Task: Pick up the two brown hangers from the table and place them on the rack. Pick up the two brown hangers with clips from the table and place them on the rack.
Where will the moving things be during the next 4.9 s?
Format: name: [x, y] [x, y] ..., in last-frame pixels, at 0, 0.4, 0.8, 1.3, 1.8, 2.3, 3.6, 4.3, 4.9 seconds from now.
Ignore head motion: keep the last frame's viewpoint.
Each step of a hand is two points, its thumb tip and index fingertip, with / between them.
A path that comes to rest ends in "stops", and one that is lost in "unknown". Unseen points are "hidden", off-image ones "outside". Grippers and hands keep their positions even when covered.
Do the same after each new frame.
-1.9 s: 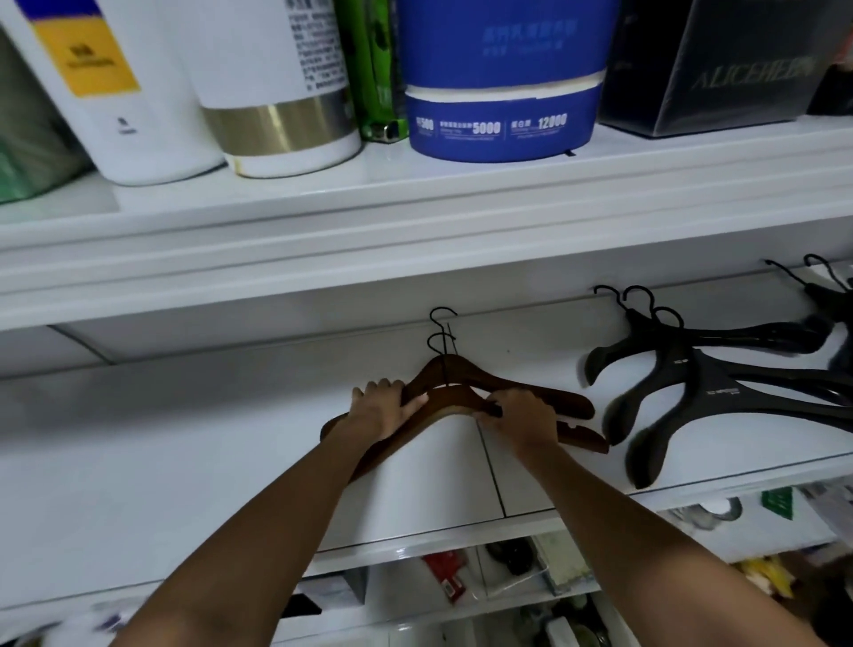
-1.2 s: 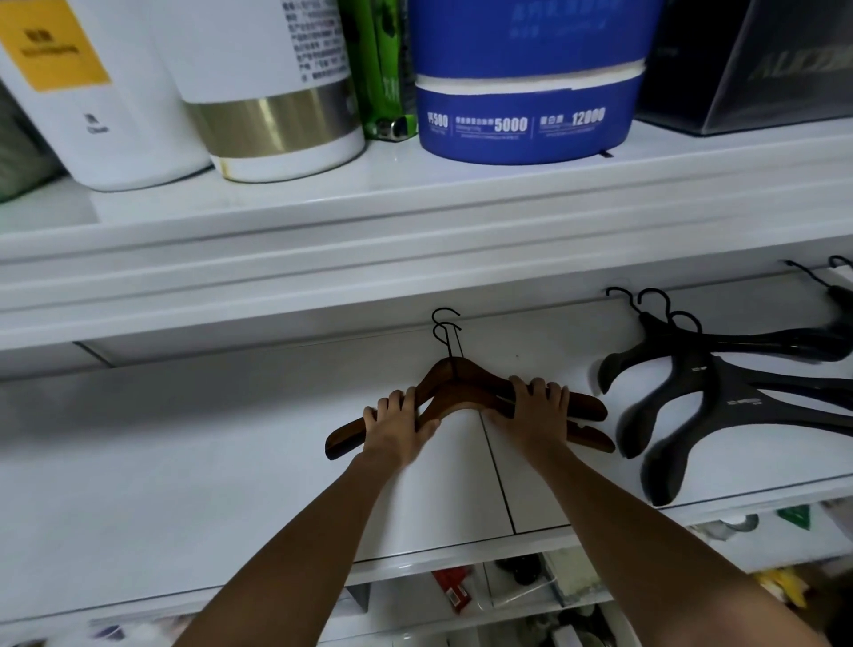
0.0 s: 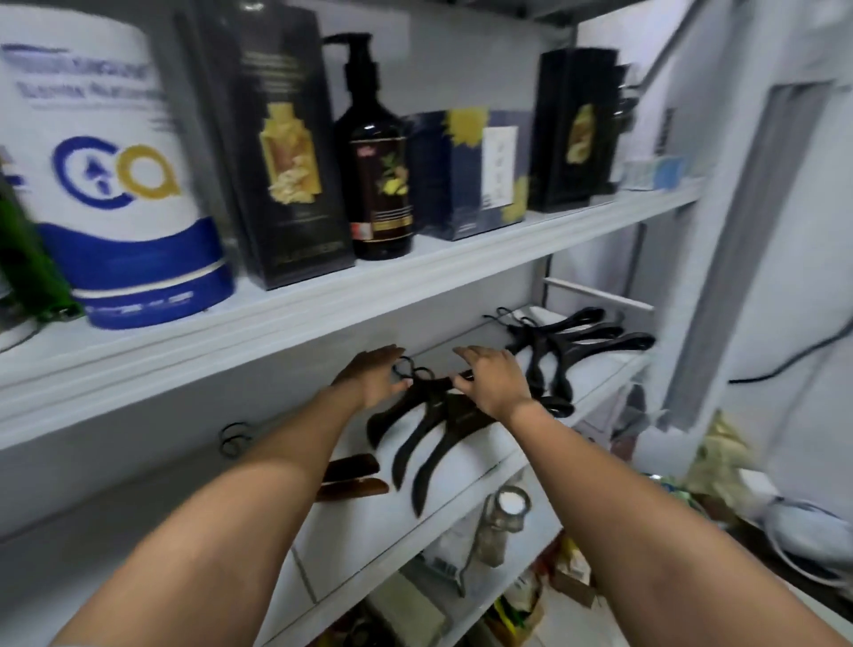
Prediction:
left hand: [411, 381]/[401, 345] [610, 364]/[598, 329] [826, 392]/[805, 351] outside outside unknown
right hand: [450, 375]/[456, 348] [662, 363]/[668, 336] outside outside outside unknown

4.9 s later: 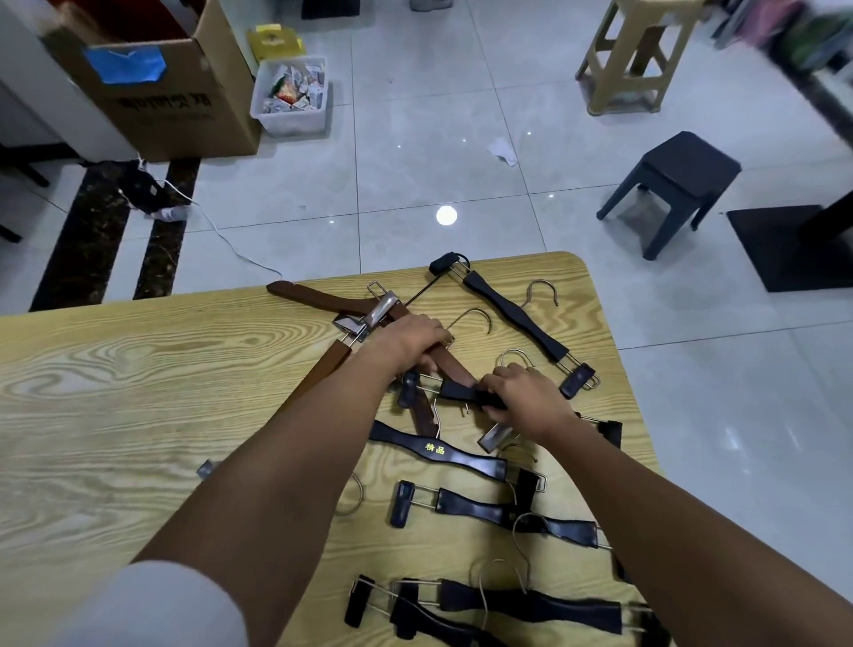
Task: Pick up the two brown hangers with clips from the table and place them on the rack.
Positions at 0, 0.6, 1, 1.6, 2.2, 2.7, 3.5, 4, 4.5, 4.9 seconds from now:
brown wooden coat hanger: [363, 307] [363, 307] [363, 307] [363, 307] [363, 307] [363, 307] [363, 307] [370, 311] [322, 305] [295, 309]
brown wooden hanger with metal clips: [444, 360] [426, 338] [303, 332] [200, 407] [204, 415] [194, 421] [187, 428] stops
black hanger with clips: [509, 403] [504, 399] [501, 405] [497, 396] [500, 400] [526, 394] [536, 406] stops
left hand: [435, 369]/[448, 336] [414, 329]/[427, 315] [296, 338]/[292, 314] [201, 415]/[184, 416] [209, 424]/[189, 421] [234, 372]/[220, 355] [342, 325]/[345, 304] [301, 336]/[303, 316] [271, 332]/[271, 317] [214, 374]/[211, 363]
right hand: [483, 402]/[475, 378] [480, 403]/[473, 376] [479, 409]/[475, 386] [488, 393]/[477, 374] [491, 397]/[480, 377] [518, 389]/[510, 368] [419, 364]/[431, 353] [396, 355]/[415, 347] [388, 343]/[385, 332] [339, 329]/[361, 316]

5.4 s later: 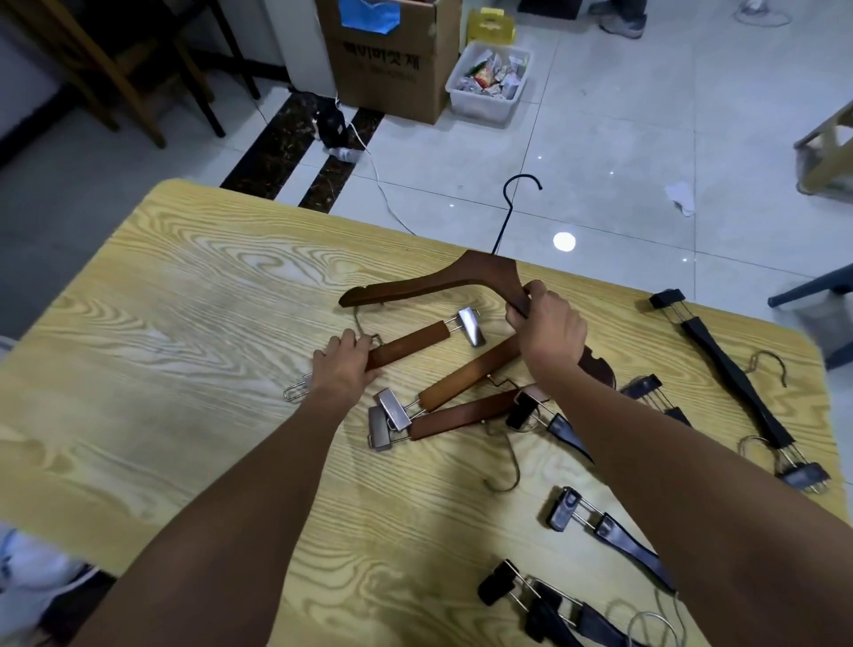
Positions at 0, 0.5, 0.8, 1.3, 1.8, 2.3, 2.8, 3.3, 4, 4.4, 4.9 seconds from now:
brown wooden coat hanger: [485, 269] [488, 267] [488, 241] [417, 237] [84, 370] hidden hidden hidden hidden hidden hidden
brown wooden hanger with metal clips: [386, 354] [384, 355] [362, 355] [282, 427] outside hidden hidden hidden hidden hidden hidden
left hand: [381, 367]/[365, 338] [376, 362]/[370, 342] [351, 361]/[349, 336] [272, 435]/[256, 394] outside unknown
right hand: [514, 303]/[533, 297] [520, 301]/[538, 294] [525, 283]/[541, 276] [494, 290]/[511, 277] [229, 460]/[263, 396] unknown

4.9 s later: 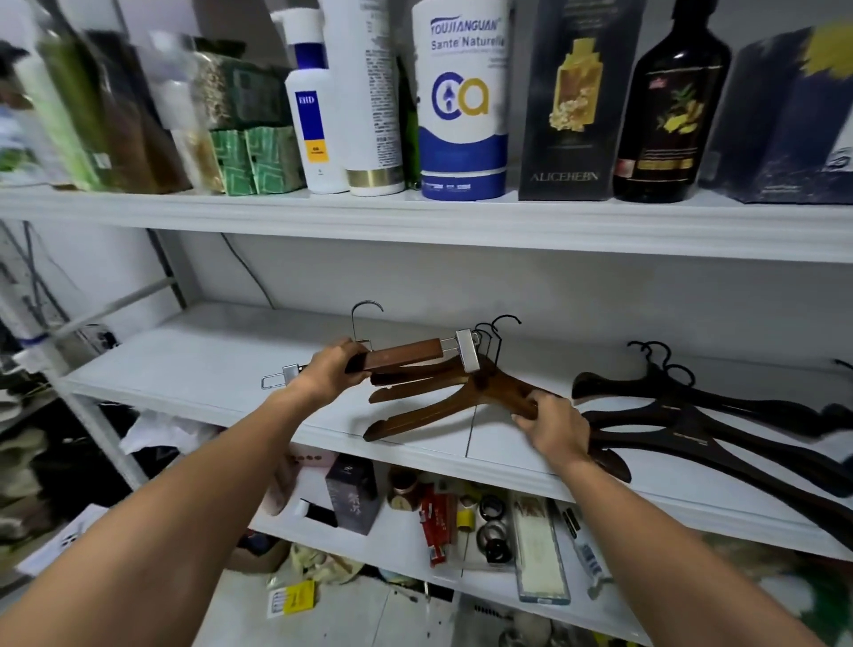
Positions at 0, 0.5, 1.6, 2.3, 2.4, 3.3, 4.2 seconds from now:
brown wooden coat hanger: [492, 387] [457, 394] [476, 401] [492, 411] stops
brown wooden hanger with metal clips: [376, 359] [359, 332] [338, 329] [318, 340] [320, 342] [303, 339] [291, 343]
left hand: [365, 372]/[364, 354] [357, 347]/[357, 335] [340, 344]/[348, 337] [323, 352]/[327, 347] [323, 355]/[327, 348] [335, 354]/[345, 329] [524, 377]/[553, 340]
right hand: [514, 413]/[525, 400] [459, 405]/[469, 402] [456, 356]/[464, 352] [418, 340]/[425, 324] [410, 339]/[417, 322] [388, 344]/[400, 326] [555, 413]/[590, 383]

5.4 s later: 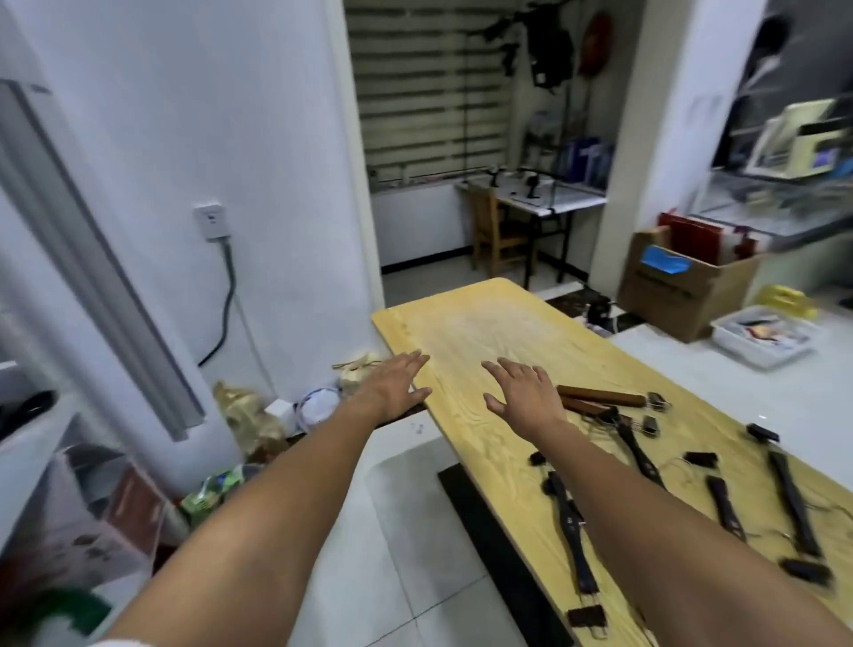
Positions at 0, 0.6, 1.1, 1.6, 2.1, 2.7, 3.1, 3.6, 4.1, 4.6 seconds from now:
black hanger with clips and gold logo: [645, 464] [645, 464] [645, 464] [645, 464] [645, 464] [645, 464] [645, 464] [646, 468] [660, 439] [660, 459]
left hand: [429, 386]/[424, 349] [505, 357]/[511, 331] [558, 378]/[567, 359] [577, 379]/[584, 365] [587, 386]/[600, 378] [592, 406]/[615, 394] [590, 398]/[618, 391] [588, 395]/[615, 391] [591, 393]/[616, 391] [589, 389]/[612, 384]
right hand: [485, 391]/[485, 357] [564, 381]/[577, 357] [613, 405]/[632, 386] [622, 401]/[636, 386] [629, 401]/[643, 390] [633, 405]/[646, 399] [627, 405]/[639, 403] [625, 435]/[628, 422] [641, 425]/[653, 414] [632, 463]/[644, 454]

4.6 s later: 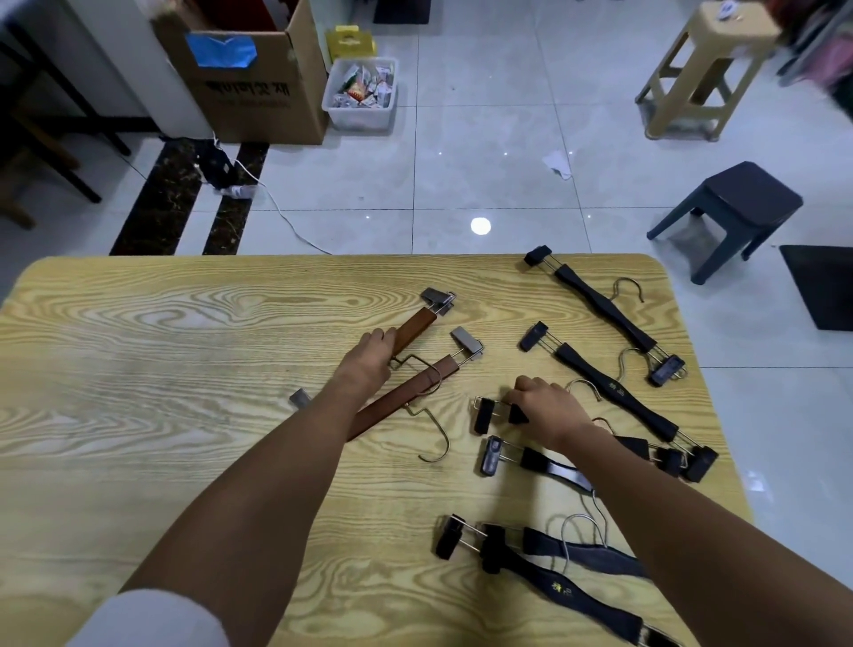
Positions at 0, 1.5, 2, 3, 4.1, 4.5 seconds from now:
light brown wooden hanger with metal clips: [389, 350] [351, 326] [336, 293] [231, 272] hidden hidden
reddish-brown wooden hanger with metal clips: [401, 396] [391, 397] [390, 371] [382, 343] outside hidden
left hand: [379, 363]/[391, 326] [339, 342]/[337, 307] [326, 310]/[323, 271] [222, 296]/[218, 251] unknown
right hand: [511, 419]/[502, 390] [451, 395]/[429, 378] [431, 360]/[406, 342] [407, 371]/[412, 342] outside unknown

